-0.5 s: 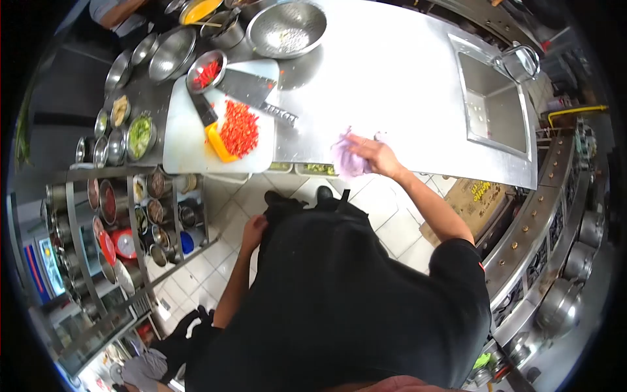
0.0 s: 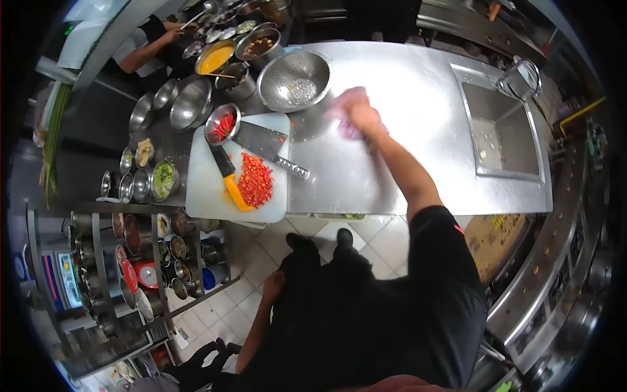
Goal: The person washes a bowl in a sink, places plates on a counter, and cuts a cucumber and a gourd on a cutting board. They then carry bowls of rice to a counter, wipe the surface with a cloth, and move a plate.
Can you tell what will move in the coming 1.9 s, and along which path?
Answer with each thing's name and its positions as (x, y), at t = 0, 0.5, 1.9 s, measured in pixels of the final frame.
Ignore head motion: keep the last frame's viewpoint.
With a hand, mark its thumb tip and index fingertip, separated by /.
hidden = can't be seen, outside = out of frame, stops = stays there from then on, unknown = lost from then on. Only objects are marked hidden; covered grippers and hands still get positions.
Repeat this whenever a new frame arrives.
purple cloth: (349, 112) (431, 138) (440, 177)
left hand: (281, 275)/(281, 271) (266, 287)/(265, 284) (301, 246)/(301, 244)
right hand: (353, 109)/(350, 107) (442, 132)/(449, 117) (306, 342)/(303, 338)

